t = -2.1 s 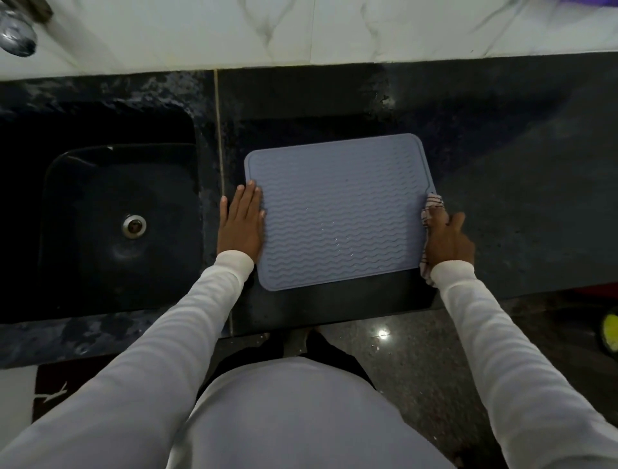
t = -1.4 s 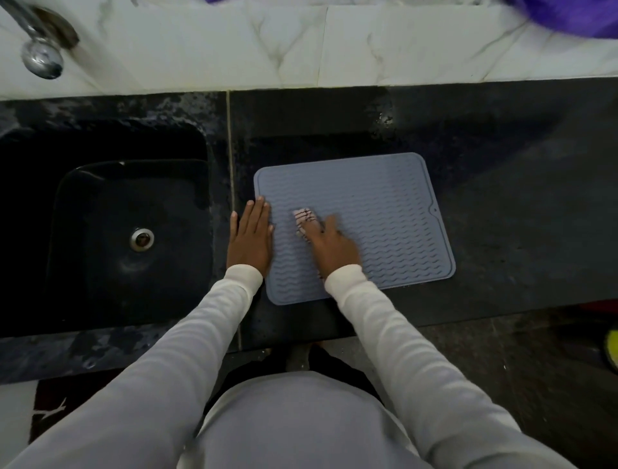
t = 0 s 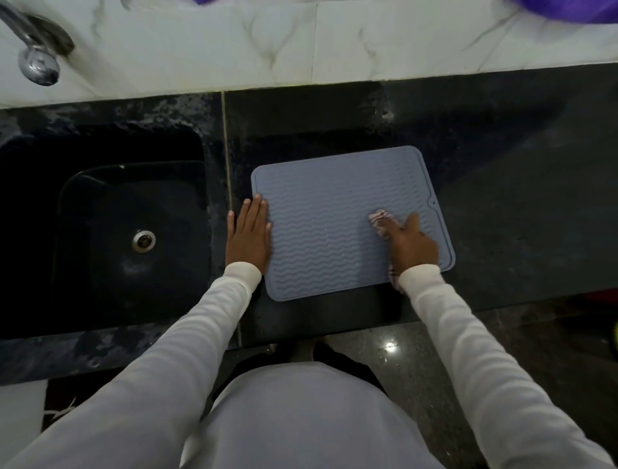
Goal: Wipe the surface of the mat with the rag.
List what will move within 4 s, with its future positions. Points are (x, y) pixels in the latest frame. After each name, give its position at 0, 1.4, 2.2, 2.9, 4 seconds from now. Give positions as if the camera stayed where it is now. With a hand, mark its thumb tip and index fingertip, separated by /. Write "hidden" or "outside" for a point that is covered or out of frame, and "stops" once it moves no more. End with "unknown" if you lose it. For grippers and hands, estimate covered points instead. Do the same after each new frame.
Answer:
checkered cloth rag: (384, 227) (401, 229) (302, 252) (434, 234) (443, 235)
right hand: (370, 237)/(391, 222) (387, 232)/(413, 226) (313, 277)/(305, 252) (424, 223)/(435, 219) (433, 230)/(437, 219)

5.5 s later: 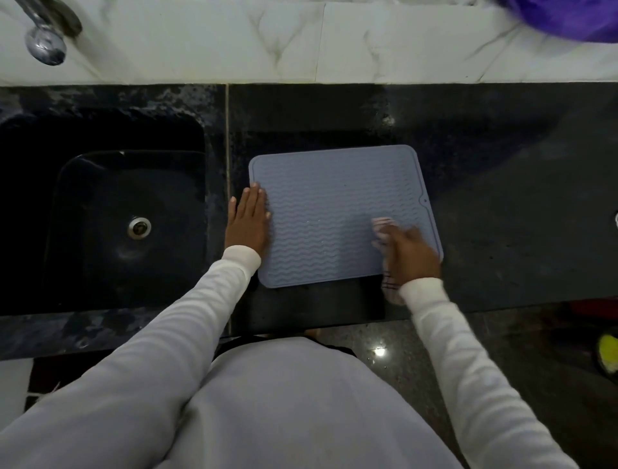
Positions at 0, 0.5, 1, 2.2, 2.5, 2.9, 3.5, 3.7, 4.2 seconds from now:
checkered cloth rag: (387, 251) (369, 248) (425, 264) (428, 270) (312, 267) (381, 256) (385, 260) (297, 263) (397, 262)
left hand: (264, 211)/(256, 188) (281, 227)/(263, 202) stops
right hand: (384, 240)/(384, 231) (377, 260)/(375, 251) (421, 247)/(426, 238) (422, 252)/(425, 243) (317, 279)/(316, 270) (391, 271)/(388, 254) (386, 263)/(384, 246) (301, 272)/(297, 258) (401, 269)/(397, 243)

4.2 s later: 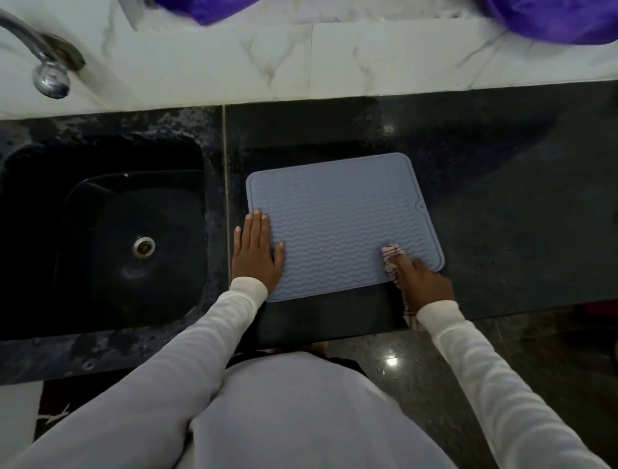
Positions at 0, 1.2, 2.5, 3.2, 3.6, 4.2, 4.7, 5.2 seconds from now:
checkered cloth rag: (397, 271) (307, 211) (329, 174) (297, 179) (264, 198) (261, 196) (265, 218) (269, 248)
left hand: (279, 243)/(262, 217) (271, 239)/(258, 214) (267, 198)/(257, 175) (249, 198)/(251, 171) (250, 200)/(246, 175) stops
right hand: (401, 278)/(396, 252) (313, 219)/(303, 196) (325, 169)/(326, 163) (295, 168)/(289, 160) (260, 187)/(257, 176) (254, 191)/(253, 175) (265, 224)/(258, 209) (265, 252)/(267, 232)

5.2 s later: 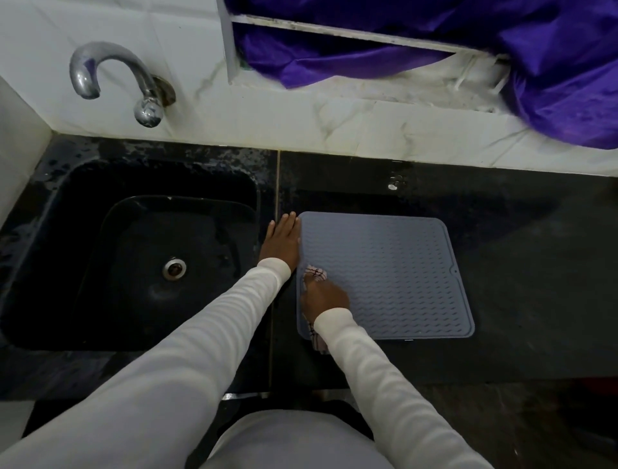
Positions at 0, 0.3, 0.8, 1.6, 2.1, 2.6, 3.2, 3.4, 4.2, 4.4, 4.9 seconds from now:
checkered cloth rag: (314, 285) (310, 297) (314, 335) (385, 337) (484, 349) (479, 317) (438, 235) (436, 235) (441, 240) (440, 241) (443, 247)
left hand: (295, 237)/(294, 214) (294, 236)/(295, 215) (295, 237)/(294, 216) (295, 238)/(296, 217) (294, 239)/(295, 218) (319, 244)/(332, 221) (424, 234)/(428, 214) (424, 236)/(427, 214) (425, 240)/(422, 218) (424, 241)/(420, 220) (424, 244)/(418, 225)
right hand: (312, 289)/(313, 270) (307, 314)/(310, 286) (318, 359)/(307, 327) (388, 349)/(378, 333) (471, 336)/(464, 327) (472, 291)/(464, 280) (434, 227)/(432, 214) (432, 228)/(430, 216) (438, 230)/(436, 215) (440, 231)/(438, 216) (443, 232)/(443, 216)

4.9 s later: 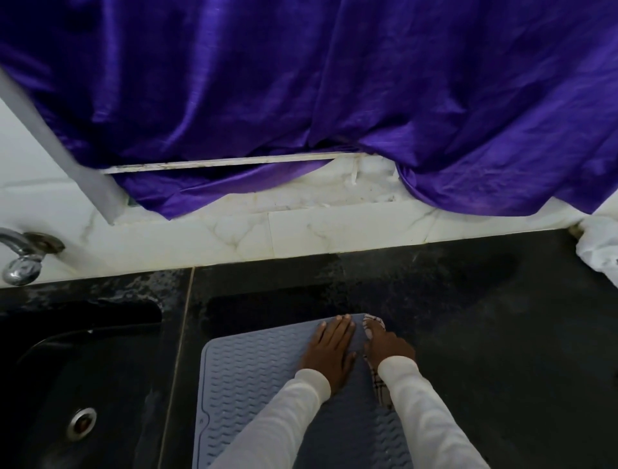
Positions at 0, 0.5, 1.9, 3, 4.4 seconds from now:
checkered cloth rag: (374, 356) (384, 383) outside outside (374, 356)
left hand: (352, 355)/(347, 329) (352, 355)/(348, 327) (353, 353)/(350, 321) (347, 356)/(347, 326) (253, 366)/(241, 337)
right hand: (369, 339)/(370, 316) (377, 363)/(377, 335) (406, 464)/(407, 418) (373, 467)/(380, 423) (370, 336)/(365, 320)

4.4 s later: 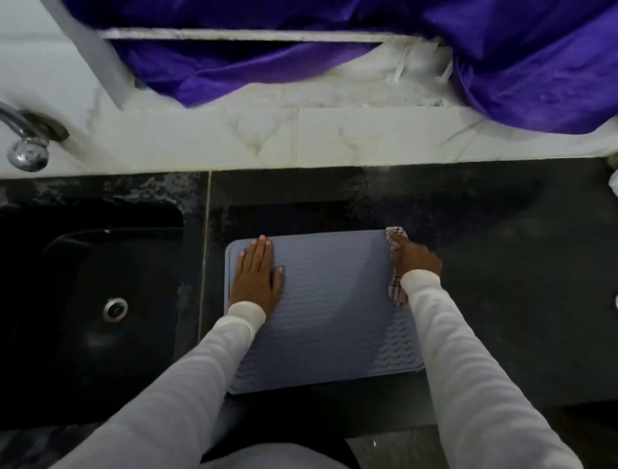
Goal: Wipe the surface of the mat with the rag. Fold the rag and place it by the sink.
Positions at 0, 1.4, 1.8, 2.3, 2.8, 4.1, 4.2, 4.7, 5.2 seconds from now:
checkered cloth rag: (396, 266) (368, 313) (232, 265) (365, 257) (238, 326) (430, 316) (391, 318) (290, 313) (257, 402)
left hand: (280, 268)/(266, 242) (236, 289)/(232, 263) (242, 297)/(229, 268) (228, 287)/(223, 260) (235, 299)/(224, 271) (241, 300)/(234, 273) (241, 300)/(234, 275) (262, 313)/(269, 293) (222, 419)/(220, 385)
right hand: (395, 247)/(390, 233) (364, 299)/(364, 277) (232, 255)/(235, 253) (359, 238)/(359, 229) (240, 315)/(241, 294) (431, 301)/(427, 281) (390, 294)/(386, 273) (301, 295)/(328, 262) (282, 411)/(310, 374)

